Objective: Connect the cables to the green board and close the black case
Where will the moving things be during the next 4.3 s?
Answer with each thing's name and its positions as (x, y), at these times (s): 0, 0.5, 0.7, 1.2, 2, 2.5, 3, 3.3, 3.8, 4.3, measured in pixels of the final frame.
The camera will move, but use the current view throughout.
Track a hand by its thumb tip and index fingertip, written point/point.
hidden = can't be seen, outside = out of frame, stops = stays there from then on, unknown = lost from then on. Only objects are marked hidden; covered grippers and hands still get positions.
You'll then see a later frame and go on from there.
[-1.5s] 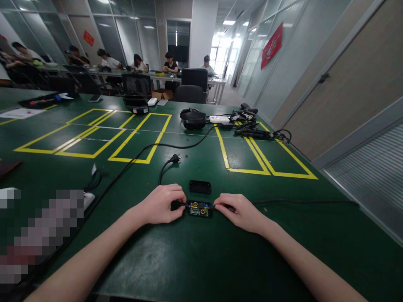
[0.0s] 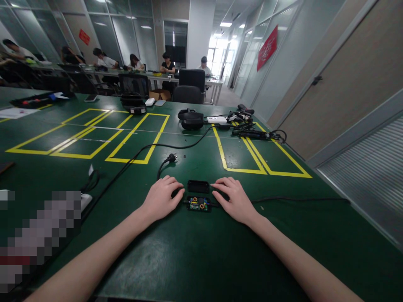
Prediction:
black case lid: (198, 186) (198, 190) (199, 190) (199, 192) (198, 195) (199, 197) (200, 197) (200, 198) (201, 202) (200, 203)
left hand: (183, 189)/(183, 192) (186, 191)/(187, 190) (186, 190)/(187, 190) (183, 190)/(185, 193) (183, 194)/(185, 196) (183, 196)/(185, 198) (184, 196)/(186, 198) (183, 197)/(185, 199) (182, 199)/(187, 201) (191, 215)/(196, 196)
right hand: (214, 191)/(209, 190) (209, 193)/(209, 194) (209, 192)/(209, 192) (212, 191)/(207, 191) (211, 197)/(206, 196) (212, 200)/(207, 198) (213, 200)/(206, 195) (214, 202)/(206, 198) (216, 205)/(209, 203) (214, 211)/(205, 205)

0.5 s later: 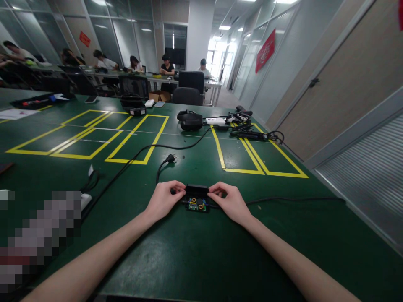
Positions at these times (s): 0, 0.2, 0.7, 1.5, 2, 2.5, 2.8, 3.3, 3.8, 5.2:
black case lid: (197, 190) (198, 190) (197, 192) (197, 195) (198, 197) (198, 197) (199, 198) (199, 202) stops
left hand: (184, 191)/(186, 191) (185, 190)/(186, 191) (182, 191)/(184, 193) (182, 194)/(184, 196) (182, 196)/(184, 198) (183, 196)/(184, 198) (181, 197)/(184, 200) (181, 199)/(186, 201) (190, 215)/(194, 196) (198, 208)/(199, 196)
right hand: (208, 193)/(208, 194) (208, 192)/(208, 192) (211, 191)/(206, 191) (209, 197)/(205, 196) (211, 200)/(205, 198) (211, 200)/(204, 195) (213, 202)/(204, 198) (214, 205)/(207, 203) (212, 211)/(203, 205) (204, 210)/(198, 199)

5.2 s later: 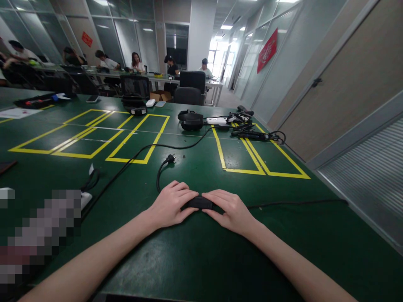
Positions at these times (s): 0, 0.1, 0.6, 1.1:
short black cord with plug: (159, 170) (160, 170) (157, 176) (152, 175)
left hand: (198, 208)/(200, 196) (198, 207)/(198, 198) (201, 211)/(197, 208) (199, 218)/(196, 203)
right hand: (205, 209)/(198, 198) (204, 210)/(197, 198) (208, 212)/(199, 211) (204, 212)/(201, 204)

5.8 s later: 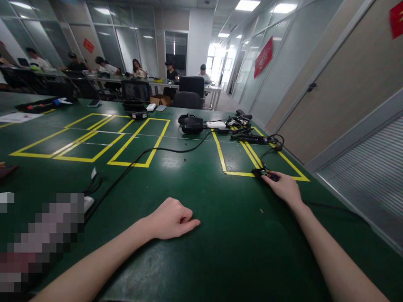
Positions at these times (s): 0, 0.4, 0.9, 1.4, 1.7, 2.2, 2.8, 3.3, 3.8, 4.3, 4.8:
green circuit board: hidden (208, 212) (204, 214) (203, 211) (202, 209) (201, 206) (203, 204) (202, 212) (202, 209) stops
black case base: hidden (204, 224) (207, 226) (207, 226) (207, 226) (207, 226) (207, 226) (207, 226) (205, 214) stops
short black cord with plug: hidden (195, 171) (166, 174) (164, 175) (164, 173) (159, 175) stops
left hand: (198, 221)/(179, 229) (197, 217)/(191, 216) (196, 227)/(199, 209) (194, 212)/(201, 202) (191, 207)/(196, 203) (192, 204)/(195, 200) (188, 204)/(190, 205) (187, 211)/(189, 213) (190, 205)/(186, 213) (185, 208)/(189, 210) (188, 208)/(194, 210)

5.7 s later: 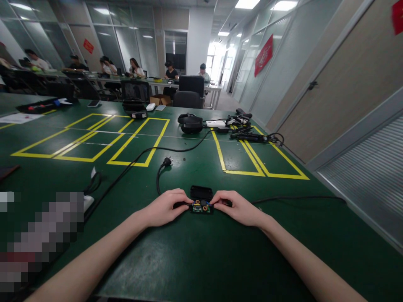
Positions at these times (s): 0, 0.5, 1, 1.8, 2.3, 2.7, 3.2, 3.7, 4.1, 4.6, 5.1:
black case lid: (201, 192) (201, 192) (201, 192) (203, 195) (203, 202) (203, 204) (203, 206) (202, 204) stops
left hand: (188, 207)/(194, 207) (190, 205)/(191, 210) (191, 201)/(189, 197) (191, 202)/(195, 192) (189, 206)/(193, 201) (191, 217)/(192, 205) (192, 216)/(194, 207) (197, 210)/(198, 202) (198, 213)/(198, 205) (200, 211)/(202, 201) (203, 210)/(199, 202)
right hand: (213, 205)/(211, 209) (212, 207)/(212, 213) (210, 197)/(209, 190) (210, 200)/(210, 196) (216, 206)/(211, 204) (218, 212)/(210, 206) (211, 221)/(206, 206) (206, 216)/(201, 204) (204, 215)/(199, 203) (203, 213)/(200, 204) (208, 210)/(199, 201)

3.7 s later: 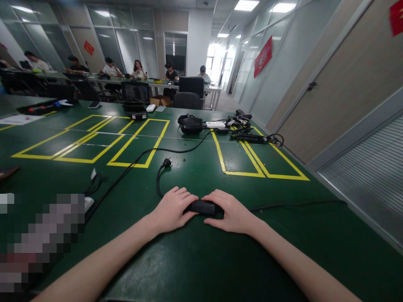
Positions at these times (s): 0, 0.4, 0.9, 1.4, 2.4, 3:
left hand: (198, 212)/(199, 203) (199, 214)/(199, 207) (200, 213)/(203, 202) (203, 212)/(200, 203) (201, 215)/(193, 210) (200, 208)/(195, 205)
right hand: (207, 217)/(202, 205) (205, 216)/(200, 204) (203, 214)/(201, 205) (209, 211)/(199, 202) (204, 211)/(200, 205) (205, 219)/(194, 202)

